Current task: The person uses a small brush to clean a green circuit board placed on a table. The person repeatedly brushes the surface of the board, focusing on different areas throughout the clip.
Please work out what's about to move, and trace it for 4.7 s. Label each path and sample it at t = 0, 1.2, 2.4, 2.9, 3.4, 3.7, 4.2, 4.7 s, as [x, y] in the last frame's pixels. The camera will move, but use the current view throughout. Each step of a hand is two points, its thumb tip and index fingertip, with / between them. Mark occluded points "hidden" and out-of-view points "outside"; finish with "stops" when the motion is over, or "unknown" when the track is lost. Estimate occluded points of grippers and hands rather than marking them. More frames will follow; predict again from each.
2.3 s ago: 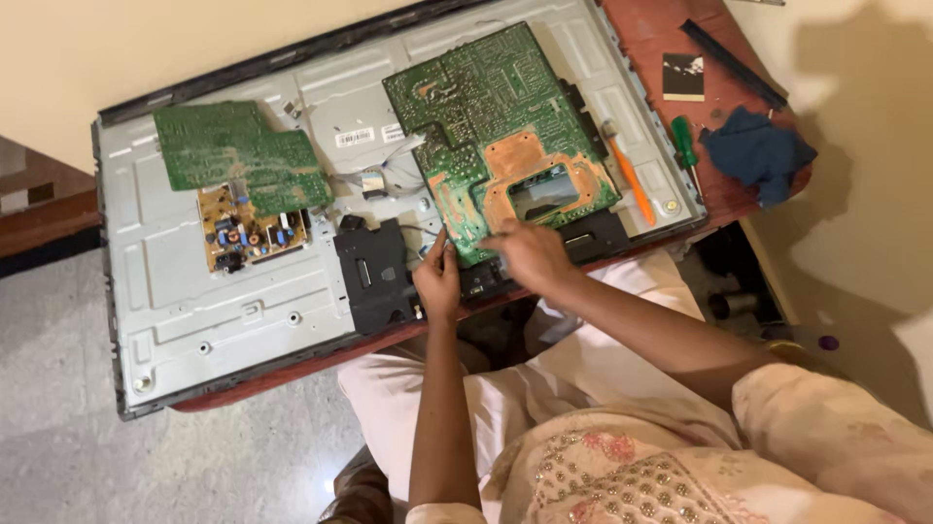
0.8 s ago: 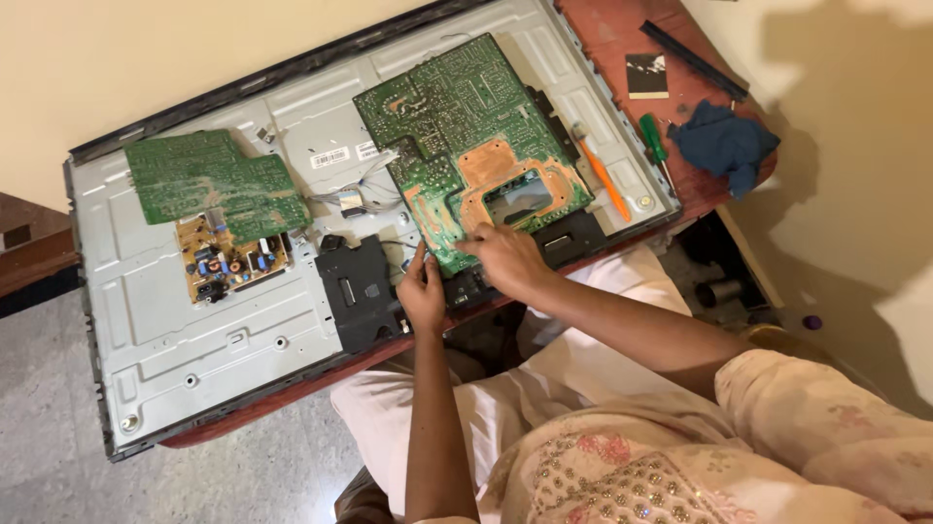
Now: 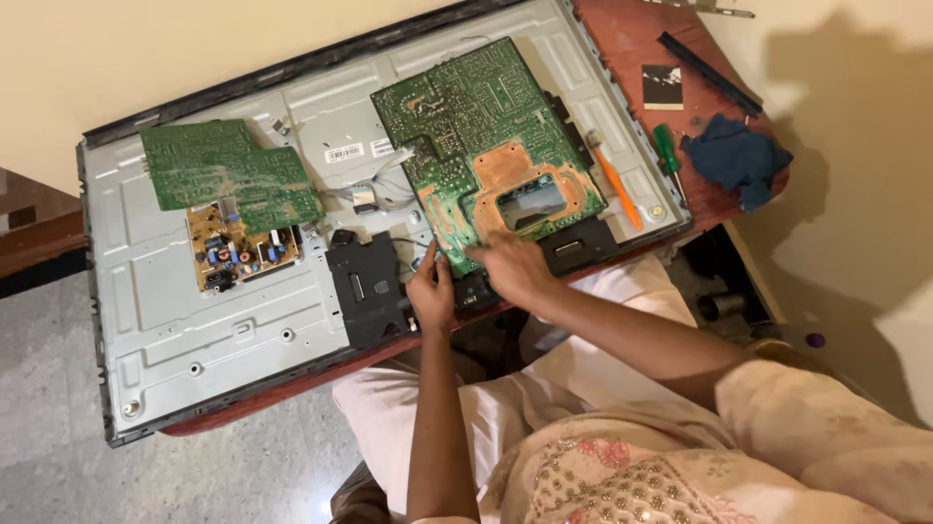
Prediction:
right hand: [488, 254]/[464, 247] [507, 259]/[479, 251] [501, 243]/[470, 242] [506, 238]/[477, 240] [490, 242]/[475, 243] [482, 238]/[469, 240] [487, 239]/[471, 239] [501, 239]/[476, 243]

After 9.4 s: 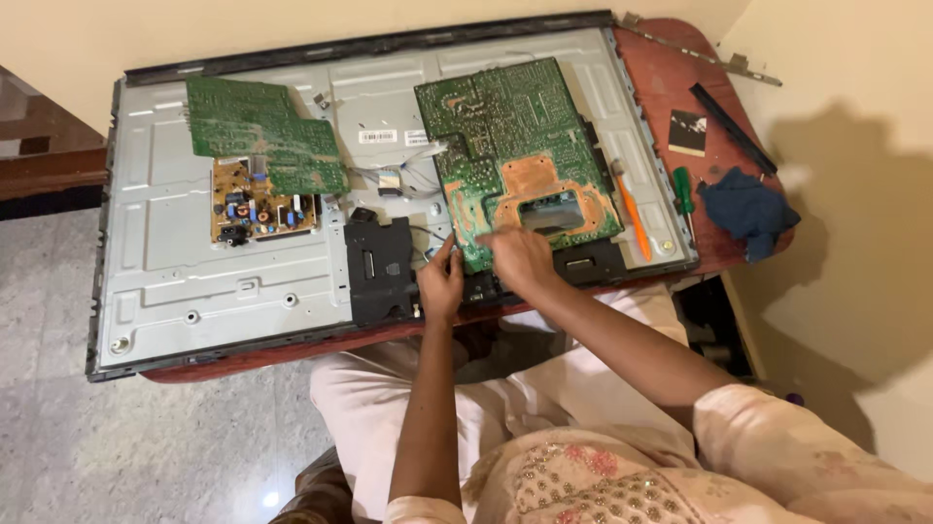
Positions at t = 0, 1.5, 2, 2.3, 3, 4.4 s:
right hand: [500, 244]/[475, 236] [499, 224]/[485, 220] [496, 225]/[481, 220] [499, 235]/[487, 230] [500, 212]/[484, 203] [502, 210]/[480, 203]

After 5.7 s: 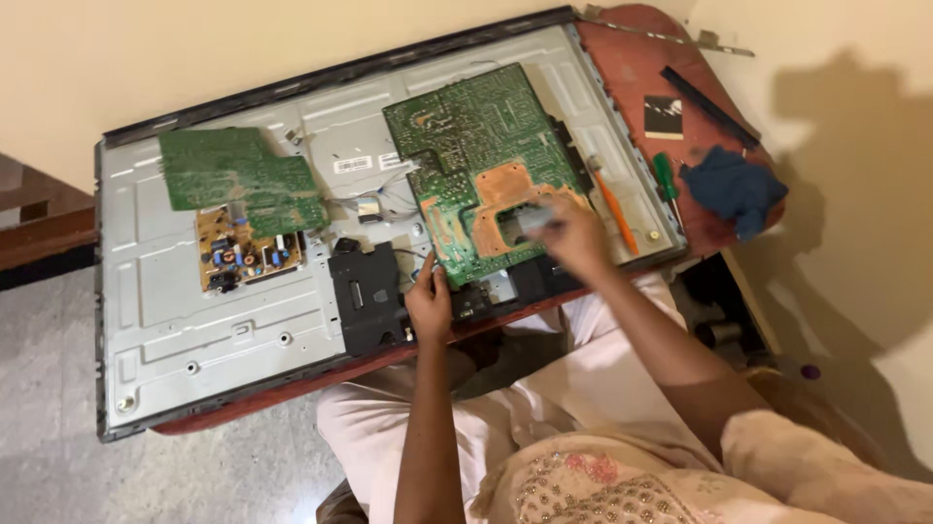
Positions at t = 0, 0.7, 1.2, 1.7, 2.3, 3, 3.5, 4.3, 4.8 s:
orange toothbrush: [614, 207] [576, 200] [462, 230] [450, 270] [461, 276] [462, 297] [475, 299] [615, 212] [615, 212]
left hand: [440, 270]/[432, 254] [436, 271]/[432, 258] [429, 271]/[435, 257] [424, 271]/[434, 257] [417, 270]/[432, 255] [413, 272]/[428, 255] [416, 271]/[429, 254] [425, 268]/[424, 258] [440, 268]/[427, 253]
right hand: [532, 233]/[538, 207] [579, 235]/[576, 213] [479, 266]/[464, 244] [489, 287]/[474, 268] [493, 285]/[486, 264] [503, 313]/[485, 296] [507, 318]/[497, 311] [637, 214]/[633, 198] [465, 249]/[447, 235]

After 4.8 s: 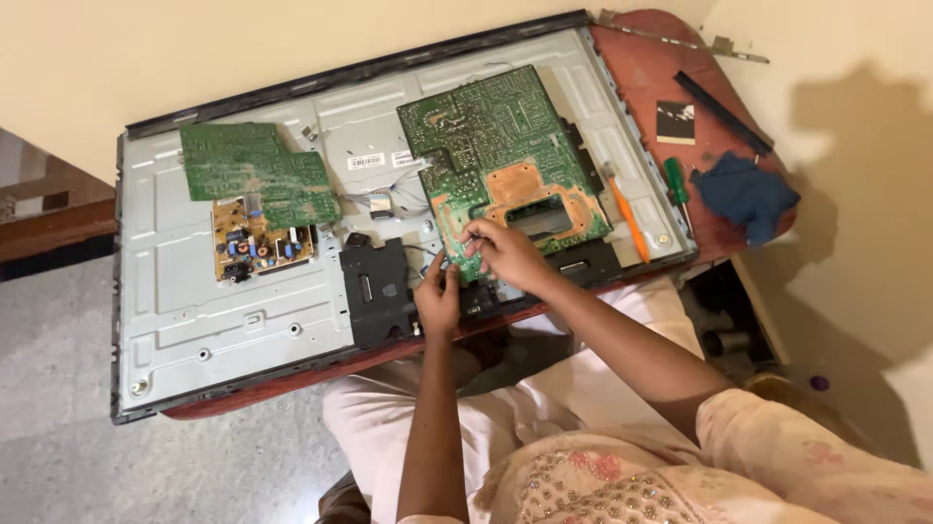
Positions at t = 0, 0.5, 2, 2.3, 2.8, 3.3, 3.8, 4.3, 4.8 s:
right hand: [479, 249]/[462, 234] [482, 235]/[482, 230] [483, 238]/[463, 232] [486, 253]/[469, 247] [482, 247]/[467, 244] [484, 243]/[468, 239] [491, 255]/[474, 249] [487, 252]/[469, 244] [483, 245]/[466, 241]

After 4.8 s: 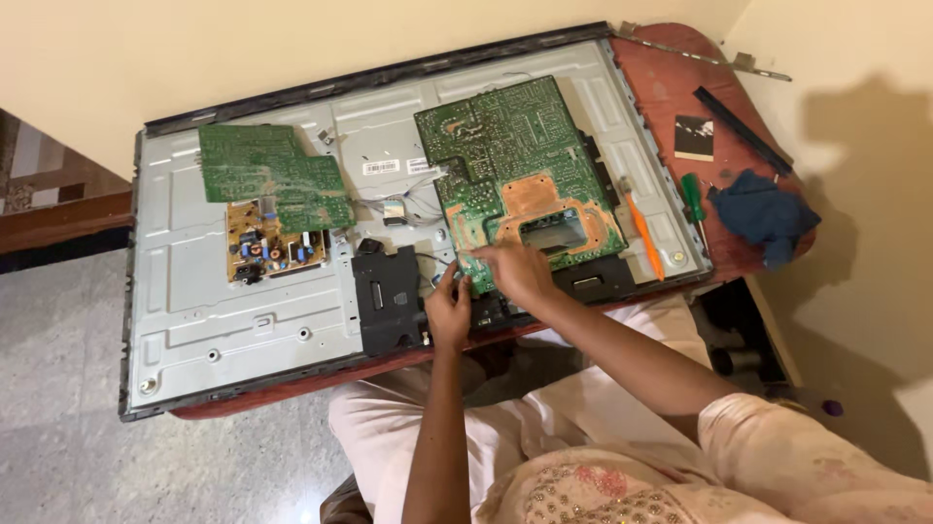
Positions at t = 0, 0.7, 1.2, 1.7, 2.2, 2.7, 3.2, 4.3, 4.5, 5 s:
right hand: [491, 255]/[475, 250] [489, 222]/[470, 219] [484, 228]/[468, 224] [486, 221]/[468, 216] [490, 248]/[477, 241] [496, 242]/[481, 236] [500, 250]/[482, 246] [500, 255]/[480, 248] [500, 231]/[481, 224] [501, 232]/[486, 226]

